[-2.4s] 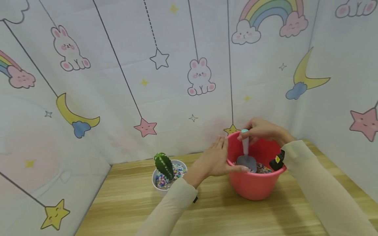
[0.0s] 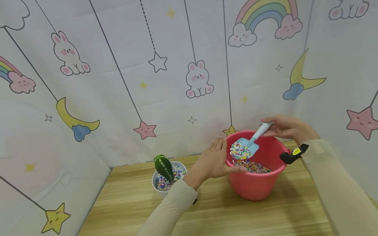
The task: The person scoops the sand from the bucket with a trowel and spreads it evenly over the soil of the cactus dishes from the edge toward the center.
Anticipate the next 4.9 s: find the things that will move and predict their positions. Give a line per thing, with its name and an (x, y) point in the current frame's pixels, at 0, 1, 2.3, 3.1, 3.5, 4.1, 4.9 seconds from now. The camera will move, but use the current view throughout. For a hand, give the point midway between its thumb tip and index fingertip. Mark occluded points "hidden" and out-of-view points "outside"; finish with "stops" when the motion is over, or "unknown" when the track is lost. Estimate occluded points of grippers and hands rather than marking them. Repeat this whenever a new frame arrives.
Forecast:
light blue trowel: (250, 142) (254, 135) (246, 134) (223, 134) (210, 139) (196, 148) (190, 155)
left hand: (231, 152) (231, 151) (173, 137) (156, 167) (162, 170) (164, 175) (166, 174)
right hand: (255, 123) (260, 115) (252, 114) (231, 115) (218, 119) (204, 126) (196, 133)

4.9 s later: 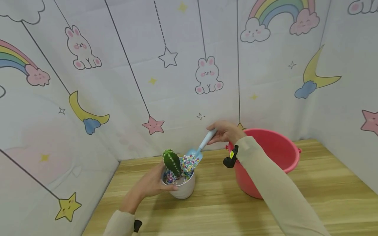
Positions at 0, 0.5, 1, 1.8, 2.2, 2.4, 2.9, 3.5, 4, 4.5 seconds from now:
white pot with cactus: (179, 178) (181, 178) (182, 178) (184, 178) stops

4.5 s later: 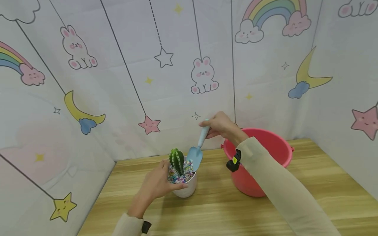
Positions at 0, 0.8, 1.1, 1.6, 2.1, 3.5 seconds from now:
light blue trowel: (197, 150) (199, 149) (204, 142) (224, 130) (249, 131) (251, 154)
right hand: (198, 127) (198, 125) (206, 116) (227, 103) (251, 104) (241, 133)

